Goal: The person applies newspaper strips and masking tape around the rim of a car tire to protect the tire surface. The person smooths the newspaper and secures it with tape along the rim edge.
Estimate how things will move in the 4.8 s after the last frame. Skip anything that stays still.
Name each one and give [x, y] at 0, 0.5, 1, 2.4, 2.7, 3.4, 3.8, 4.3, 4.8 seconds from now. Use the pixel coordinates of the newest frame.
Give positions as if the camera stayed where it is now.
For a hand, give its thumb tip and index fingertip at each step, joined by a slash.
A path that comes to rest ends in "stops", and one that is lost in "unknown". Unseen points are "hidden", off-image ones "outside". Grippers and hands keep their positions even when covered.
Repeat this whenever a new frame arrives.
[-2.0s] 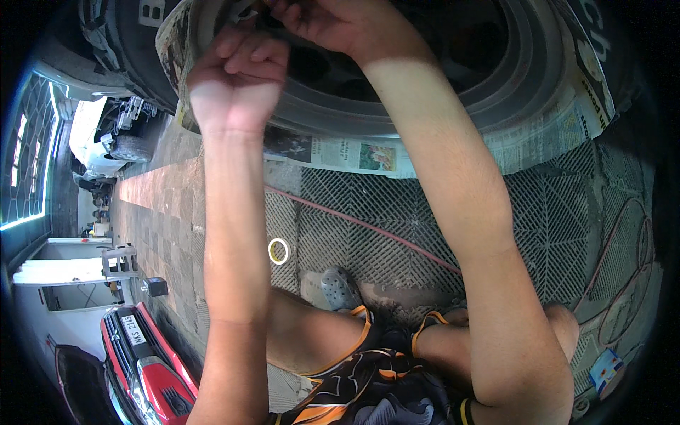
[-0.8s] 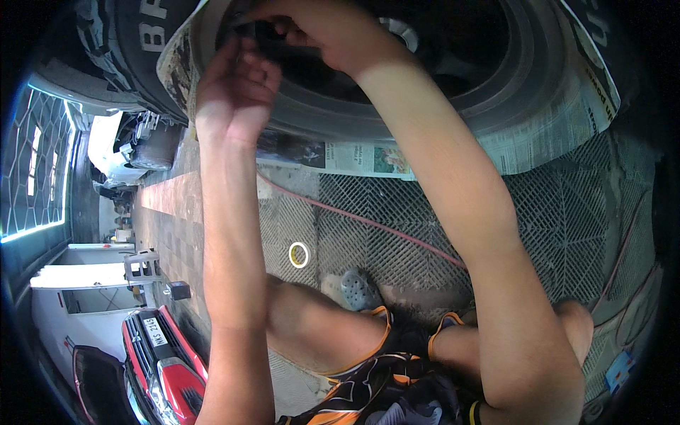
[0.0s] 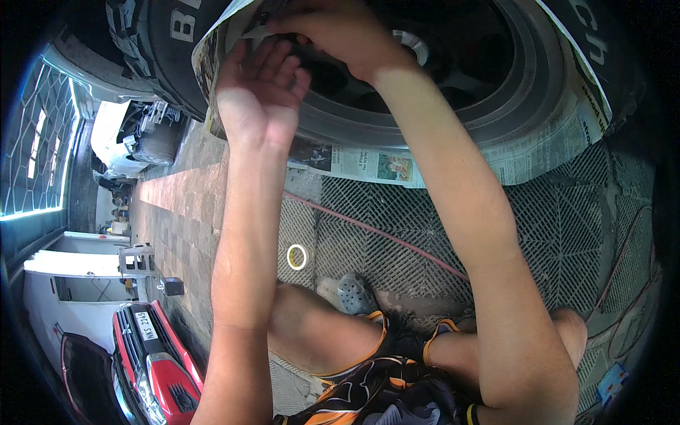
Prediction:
small scrap of masking tape: [257, 32] [269, 27] [266, 29] [265, 22] [254, 42] [318, 214] hidden hidden hidden
left hand: [237, 46]/[266, 40] [249, 45]/[258, 38] [249, 43]/[252, 40] [255, 34]/[260, 33] [244, 49]/[255, 43] [306, 268]/[301, 260] [304, 258]/[300, 250] [292, 249]/[286, 239] [304, 270]/[299, 262]
right hand: [272, 19]/[279, 23] [288, 15]/[288, 6] [278, 9]/[291, 1] [299, 5]/[298, 5] [278, 23]/[278, 28] [328, 208]/[314, 209] [366, 278]/[362, 264] [367, 277]/[369, 276] [371, 279]/[373, 276]

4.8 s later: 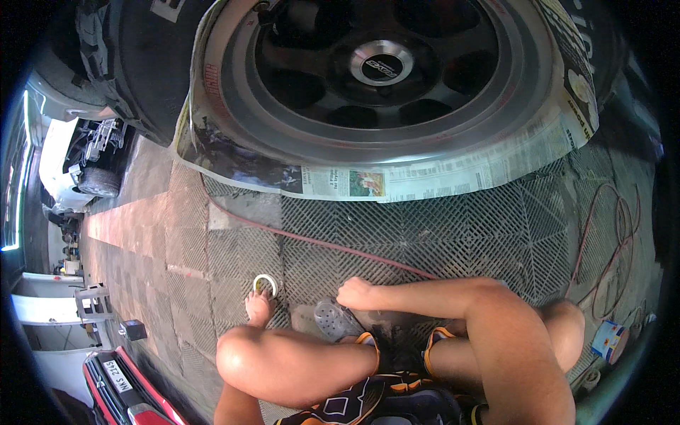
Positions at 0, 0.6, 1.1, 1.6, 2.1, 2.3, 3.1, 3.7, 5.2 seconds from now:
roll of masking tape: [265, 286] [230, 217] [262, 214] [244, 210] [236, 215] [234, 214] [230, 225] [230, 226] [241, 246]
left hand: [272, 303]/[265, 294] [219, 234]/[234, 221] [255, 250]/[266, 218] [270, 244]/[267, 202] [261, 252]/[249, 210] [257, 250]/[247, 210] [250, 252]/[242, 219] [249, 242]/[247, 221] [241, 228]/[250, 250]
right hand: [348, 302]/[350, 299] [240, 204]/[237, 183] [281, 191]/[272, 171] [285, 222]/[277, 202] [264, 228]/[263, 212] [260, 224]/[263, 210] [256, 227]/[260, 216] [252, 223]/[258, 212] [301, 141]/[306, 136]

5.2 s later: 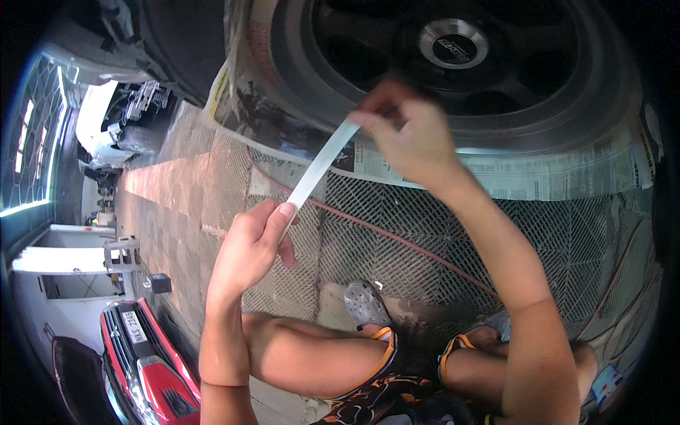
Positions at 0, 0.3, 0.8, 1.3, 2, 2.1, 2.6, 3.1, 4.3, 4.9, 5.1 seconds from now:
roll of masking tape: [280, 225] [280, 234] [263, 238] [298, 264] [376, 292] [376, 292] hidden hidden hidden hidden hidden
long strip of masking tape: [322, 163] [331, 163] [290, 192] [343, 190] [340, 51] [326, 40] [265, 11] [318, 23] outside [254, 3] [248, 2]
left hand: [282, 204]/[289, 226] [287, 213]/[290, 233] [236, 228]/[253, 244] [303, 269]/[298, 266] [326, 80]/[321, 67] [308, 72]/[304, 60] [259, 55]/[249, 47] [288, 80]/[278, 67] [242, 47]/[237, 40] [236, 53]/[229, 52] [241, 55]/[231, 53]
right hand: [359, 118]/[365, 113] [372, 111]/[384, 95] [339, 147]/[340, 118] [379, 158]/[366, 140] [421, 15]/[362, 0] [393, 6]/outside outside outside outside outside outside

